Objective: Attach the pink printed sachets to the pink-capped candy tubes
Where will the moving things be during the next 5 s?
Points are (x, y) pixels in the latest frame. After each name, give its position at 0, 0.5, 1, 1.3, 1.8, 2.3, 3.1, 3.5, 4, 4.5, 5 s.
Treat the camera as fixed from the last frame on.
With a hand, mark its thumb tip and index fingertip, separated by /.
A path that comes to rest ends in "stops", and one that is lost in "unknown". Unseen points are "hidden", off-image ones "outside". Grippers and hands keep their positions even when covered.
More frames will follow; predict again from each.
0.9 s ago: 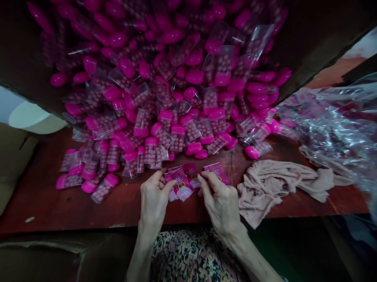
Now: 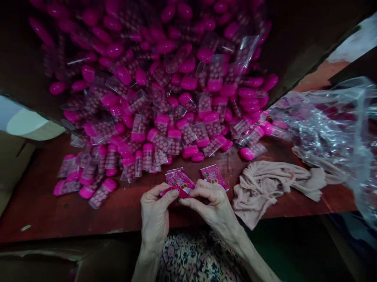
pink printed sachet: (175, 189) (167, 195) (160, 189) (160, 184) (165, 179) (169, 178) (173, 173) (175, 174) (178, 175) (180, 175) (171, 178)
pink-capped candy tube: (214, 145) (214, 145) (218, 150) (200, 193) (183, 205) (189, 197) (187, 196) (187, 198) (188, 198) (190, 198) (183, 203)
left hand: (179, 189)/(173, 188) (164, 182)/(162, 184) (154, 177)/(153, 181) (152, 171)/(151, 174) (158, 170)/(158, 175) (165, 173)/(166, 173) (182, 177)/(185, 175) (180, 180)/(190, 184) (181, 180)/(194, 184) (181, 184)/(193, 183) (179, 183)/(190, 182)
right hand: (181, 199)/(183, 204) (194, 178)/(194, 190) (218, 149)/(217, 158) (203, 198)/(203, 198) (188, 206)/(181, 207) (194, 205)/(190, 192) (194, 202)/(189, 194) (192, 205)/(187, 198) (195, 202)/(190, 196) (196, 200)/(188, 193) (188, 204)/(182, 200)

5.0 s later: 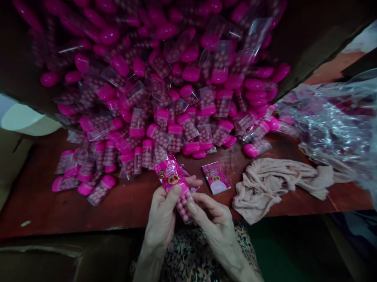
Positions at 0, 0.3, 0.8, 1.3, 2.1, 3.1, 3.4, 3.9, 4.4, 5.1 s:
pink printed sachet: (170, 175) (174, 177) (179, 175) (183, 174) (179, 177) (171, 179) (180, 183) (183, 187) (185, 187) (179, 193)
pink-capped candy tube: (183, 203) (183, 201) (188, 197) (190, 197) (188, 200) (183, 200) (190, 197) (189, 206) (189, 204) (183, 203)
left hand: (179, 182)/(191, 180) (186, 183)/(193, 190) (182, 188)/(193, 185) (179, 186)/(193, 183) (178, 190)/(189, 184) (171, 185)/(184, 187) (183, 193)/(193, 201) (187, 197)/(194, 204) (184, 196)/(197, 208) (173, 205)/(185, 185)
right hand: (188, 203)/(182, 198) (187, 205)/(181, 198) (193, 199)/(189, 194) (195, 198)/(191, 193) (194, 199)/(189, 195) (185, 211)/(184, 199) (187, 208)/(189, 201) (186, 218)/(194, 201) (192, 213)/(198, 194) (193, 218)/(194, 199)

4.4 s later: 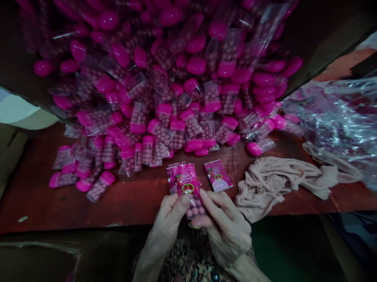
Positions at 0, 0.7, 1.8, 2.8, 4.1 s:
pink printed sachet: (188, 185) (182, 191) (182, 196) (179, 189) (183, 189)
pink-capped candy tube: (193, 202) (187, 202) (187, 209) (185, 200) (188, 197)
left hand: (188, 194)/(200, 206) (177, 203)/(188, 182) (182, 195)/(187, 193) (180, 189)/(184, 189) (184, 194)/(188, 186)
right hand: (195, 211)/(203, 192) (196, 217)/(198, 198) (190, 220)/(193, 201) (189, 209)/(191, 190) (196, 205)/(194, 190)

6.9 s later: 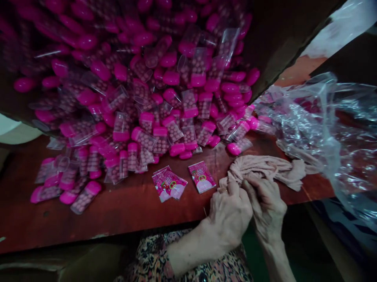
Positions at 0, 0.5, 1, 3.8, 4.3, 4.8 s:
pink printed sachet: (174, 185) (173, 185) (163, 186) (160, 184) stops
pink printed sachet: hidden hidden hidden (176, 190) (166, 207) (158, 200)
left hand: (234, 197)/(239, 192) (176, 196)/(179, 189) (173, 203)/(179, 196) (160, 167)/(168, 181) unknown
right hand: (247, 185)/(243, 181) (219, 185)/(227, 172) (206, 188)/(201, 182) (184, 169)/(191, 188) (170, 195)/(168, 213) (163, 195)/(169, 211)

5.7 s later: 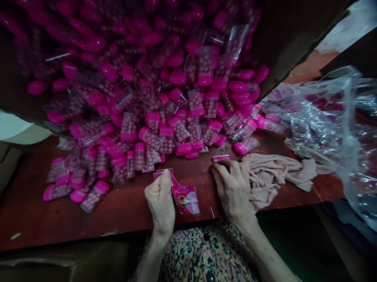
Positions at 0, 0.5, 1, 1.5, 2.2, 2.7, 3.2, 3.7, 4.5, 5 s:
pink printed sachet: (165, 176) (165, 176) (165, 176) (165, 176) (165, 176) (165, 176) (165, 176) (165, 176) (165, 183) (163, 189)
pink printed sachet: (222, 163) (229, 166) stops
pink printed sachet: (185, 198) (195, 199) (190, 195) (211, 182) (215, 193) (218, 201) (210, 180) (205, 177) (200, 179) (200, 179)
left hand: (165, 172)/(165, 194) (181, 175)/(181, 197) (189, 172)/(186, 195) (199, 183)/(208, 183) (207, 196)/(213, 207) (210, 195)/(214, 205) unknown
right hand: (217, 169)/(213, 166) (205, 194)/(202, 200) (192, 195)/(193, 213) (227, 170)/(225, 185) (207, 186)/(214, 204) (215, 178)/(219, 197) (221, 182)/(217, 170) (216, 182)/(210, 176) (170, 194)/(170, 192) (174, 196)/(168, 189)

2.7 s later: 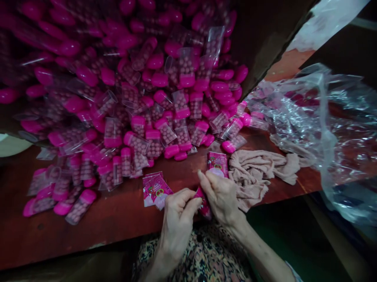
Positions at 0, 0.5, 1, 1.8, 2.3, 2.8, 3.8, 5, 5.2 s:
pink printed sachet: (158, 190) (158, 190) (158, 190) (155, 188) (153, 193) (149, 198) (128, 199) (124, 186) (125, 188)
pink printed sachet: (203, 203) (197, 182) (193, 179) (186, 182) stops
pink-capped candy tube: hidden hidden hidden hidden hidden hidden hidden (150, 203) (159, 197)
right hand: (201, 180)/(206, 198) (209, 183)/(205, 171) (205, 183)/(199, 178) (160, 199)/(160, 197) (162, 201)/(156, 194) (153, 207)/(155, 206) (166, 154)/(165, 149) (150, 214)/(160, 206) (157, 207)/(168, 198)

